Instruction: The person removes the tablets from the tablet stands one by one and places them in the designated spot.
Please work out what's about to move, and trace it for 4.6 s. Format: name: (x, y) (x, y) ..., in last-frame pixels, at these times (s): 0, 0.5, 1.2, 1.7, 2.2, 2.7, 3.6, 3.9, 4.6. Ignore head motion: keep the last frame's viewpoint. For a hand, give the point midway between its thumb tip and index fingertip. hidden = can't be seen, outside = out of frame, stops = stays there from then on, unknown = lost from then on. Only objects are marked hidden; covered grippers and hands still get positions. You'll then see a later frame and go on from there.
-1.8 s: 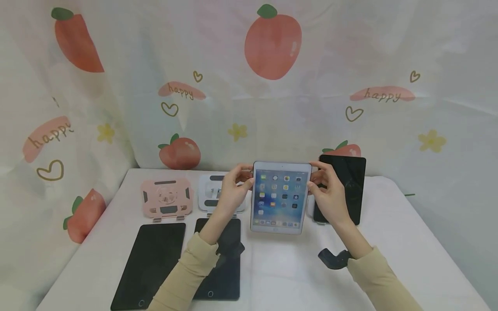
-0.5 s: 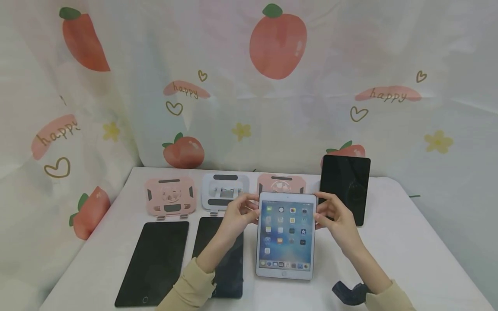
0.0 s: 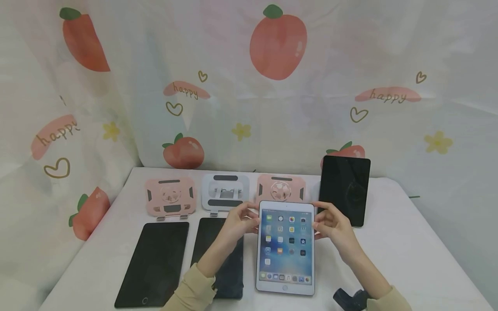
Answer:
white tablet with lit screen: (286, 247) (284, 251) (283, 256) (283, 258) stops
left hand: (269, 213) (268, 217) (268, 223) (266, 226) (267, 228) (268, 225) (270, 225) (270, 226) (289, 224)
right hand: (321, 212) (318, 216) (313, 224) (310, 227) (308, 228) (308, 227) (308, 228) (308, 228) (319, 231)

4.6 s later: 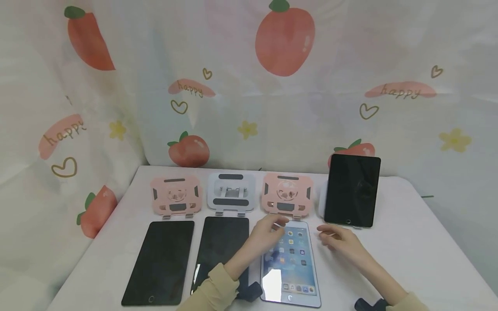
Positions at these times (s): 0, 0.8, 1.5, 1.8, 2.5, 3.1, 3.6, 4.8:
left hand: (295, 224) (318, 215) (327, 201) (329, 192) (333, 168) (338, 164) (339, 165) (343, 167)
right hand: (327, 232) (354, 223) (378, 197) (387, 187) (392, 171) (387, 165) (386, 165) (396, 167)

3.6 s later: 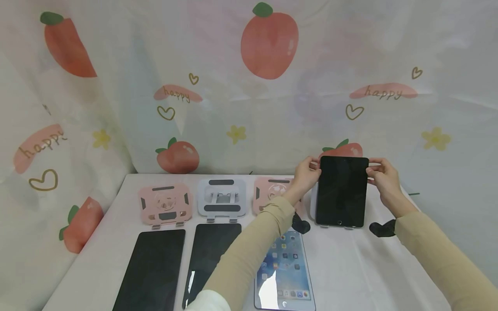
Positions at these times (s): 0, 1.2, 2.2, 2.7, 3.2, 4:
black tablet: (342, 192) (346, 192) (353, 214) (357, 231) (360, 249) (359, 267)
left hand: (328, 166) (332, 167) (336, 188) (338, 204) (338, 218) (333, 231)
right hand: (373, 164) (383, 166) (389, 184) (393, 197) (390, 209) (380, 225)

